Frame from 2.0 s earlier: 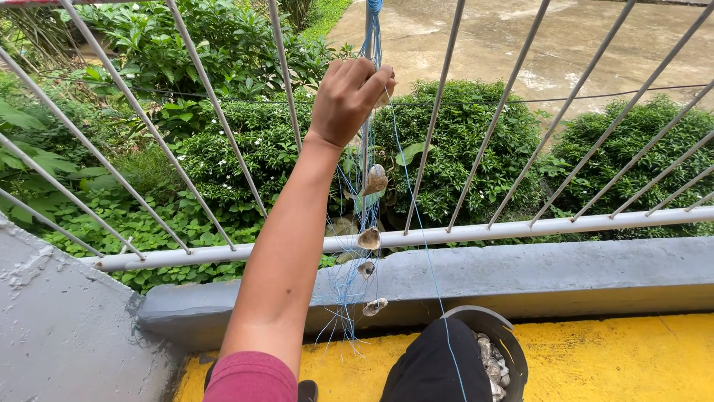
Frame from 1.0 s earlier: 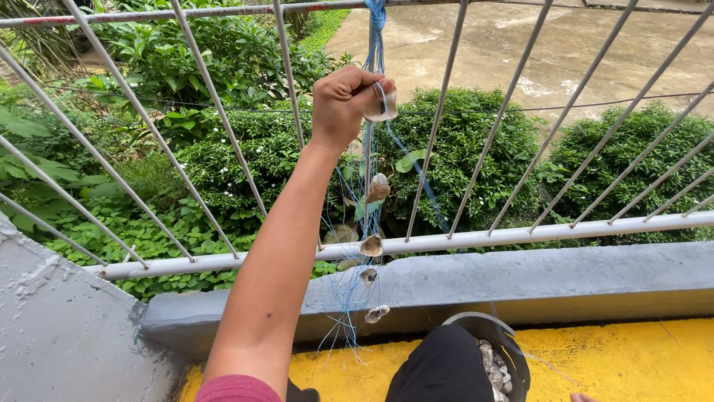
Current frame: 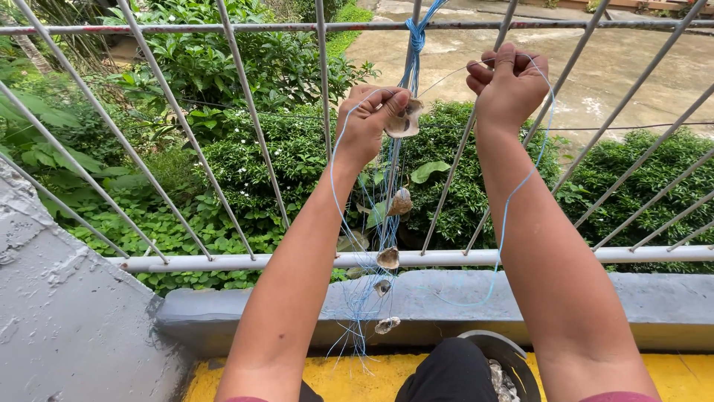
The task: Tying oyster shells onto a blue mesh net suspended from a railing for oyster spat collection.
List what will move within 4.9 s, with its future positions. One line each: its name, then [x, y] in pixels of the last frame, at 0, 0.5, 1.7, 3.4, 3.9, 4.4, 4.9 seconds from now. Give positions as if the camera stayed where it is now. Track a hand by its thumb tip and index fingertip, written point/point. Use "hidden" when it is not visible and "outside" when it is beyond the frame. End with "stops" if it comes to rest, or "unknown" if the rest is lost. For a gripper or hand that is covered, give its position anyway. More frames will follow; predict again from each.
large brown oyster shell: [404, 118] [409, 116] [406, 119] [412, 123] [414, 123] [418, 123] [420, 123]
blue string strand: [502, 234] [553, 269] [473, 263] [457, 257] [445, 243] [442, 249] [423, 252]
left hand: [402, 97]/[407, 94] [407, 90]/[413, 91] [406, 97]/[407, 95] [414, 104]/[412, 102] [415, 104]/[413, 99] [416, 115]/[428, 88] [419, 115]/[425, 95]
right hand: [512, 42]/[508, 54] [470, 74]/[457, 83] [409, 66]/[408, 74] [489, 375]/[471, 286] [425, 172]/[421, 197] [446, 271]/[452, 305] [426, 289]/[429, 324]

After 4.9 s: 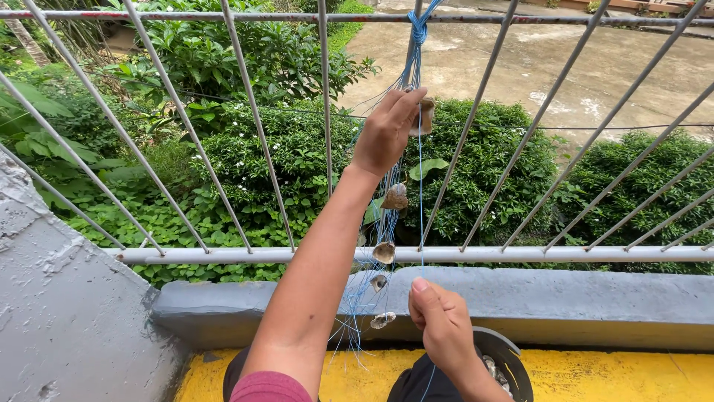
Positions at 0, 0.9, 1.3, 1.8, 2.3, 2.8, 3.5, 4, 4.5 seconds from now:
blue string strand: [422, 246] [412, 244] [415, 245] [408, 244] [405, 240] [409, 257] [410, 245] [410, 242] [409, 252]
left hand: [421, 110]/[427, 89] [411, 110]/[424, 88] [414, 109]/[426, 86] [409, 111]/[422, 93] [407, 169]/[407, 154] [405, 219]/[411, 222] [399, 220]/[404, 220] [400, 213]/[406, 214] [404, 215]/[407, 212]
right hand: [424, 282]/[425, 317] [409, 295]/[409, 322] [411, 296]/[409, 321] [405, 295]/[403, 318] [400, 300]/[396, 322] [506, 354]/[505, 359] [488, 399]/[495, 390] unknown

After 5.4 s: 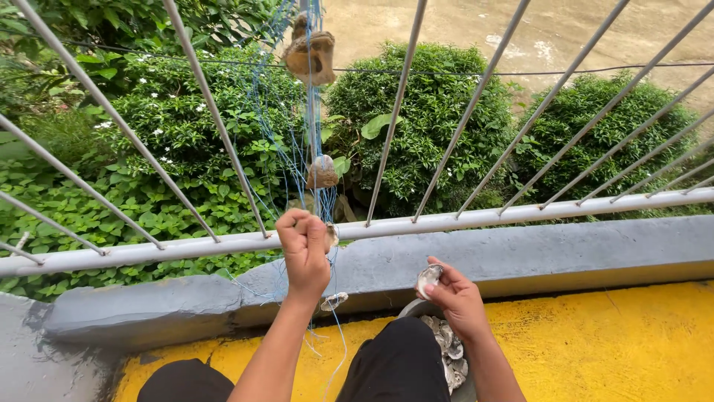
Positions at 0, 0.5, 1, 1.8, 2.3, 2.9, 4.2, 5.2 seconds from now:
blue string strand: [331, 279] [324, 309] [324, 312] [327, 310] [326, 299] [327, 294] [324, 314] [337, 289]
small white oyster shell: [428, 280] [317, 273] [301, 280] [364, 232] [407, 252] [402, 258] [347, 257] [423, 259]
left hand: [319, 225]/[318, 219] [345, 248]/[344, 244] [335, 248]/[343, 250] [349, 238]/[346, 224] [341, 245]/[314, 242] [338, 242]/[316, 240] [358, 240]/[354, 243] [345, 234]/[319, 226]
right hand: [429, 286]/[431, 259] [352, 257]/[357, 240] [338, 284]/[344, 249] [390, 245]/[388, 244] [417, 263]/[416, 267] [412, 269]/[413, 275] [384, 270]/[386, 262] [428, 272]/[427, 277]

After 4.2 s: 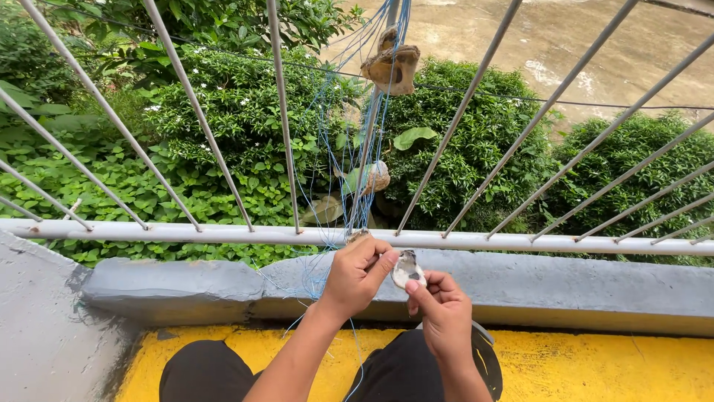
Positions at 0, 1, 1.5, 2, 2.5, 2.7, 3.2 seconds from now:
blue string strand: [353, 322] [366, 298] stops
small white oyster shell: [408, 270] [447, 280] [444, 257] [446, 263] [451, 291] stops
left hand: [394, 251]/[389, 254] [378, 243]/[354, 232] [374, 246]/[352, 240] [368, 244]/[355, 241] [356, 236]/[358, 236] [357, 236]/[359, 236] [352, 239]/[354, 238]
right hand: [413, 285]/[415, 277] [447, 291]/[445, 296] [445, 279]/[444, 280] [445, 278]/[448, 280] [454, 300]/[451, 305] [450, 350]/[460, 347] [456, 390]/[464, 387]

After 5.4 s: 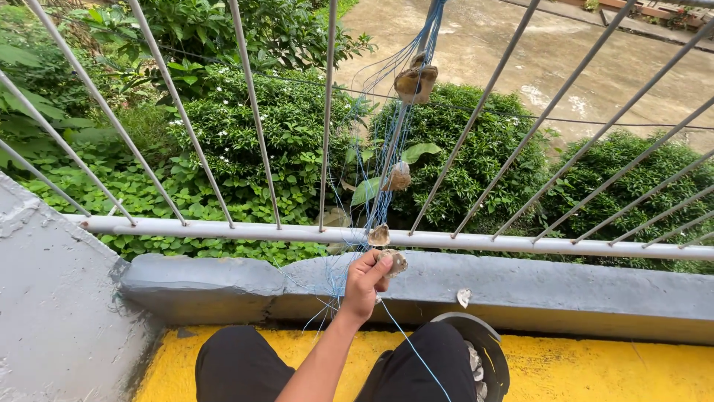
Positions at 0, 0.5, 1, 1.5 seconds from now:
blue string strand: [393, 317] [400, 318] [406, 291] [412, 307]
grey-beige oyster shell: [394, 262] [400, 264] [349, 297] [317, 349]
left hand: [386, 258]/[389, 268] [396, 259]/[405, 264] [343, 291]/[352, 297] [309, 347]/[320, 348]

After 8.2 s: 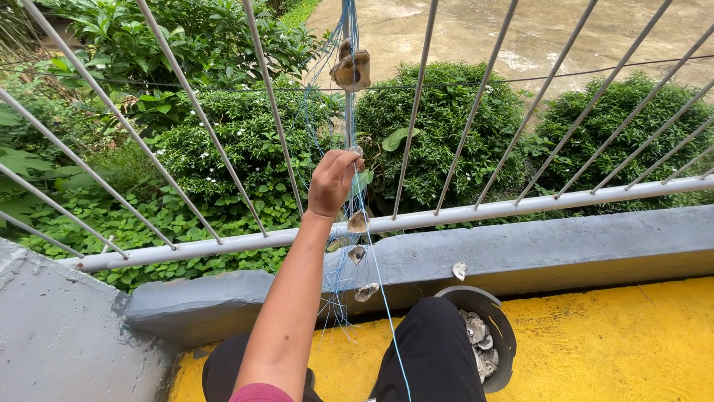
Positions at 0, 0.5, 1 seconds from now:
blue string strand: [376, 266] [379, 265] [422, 260]

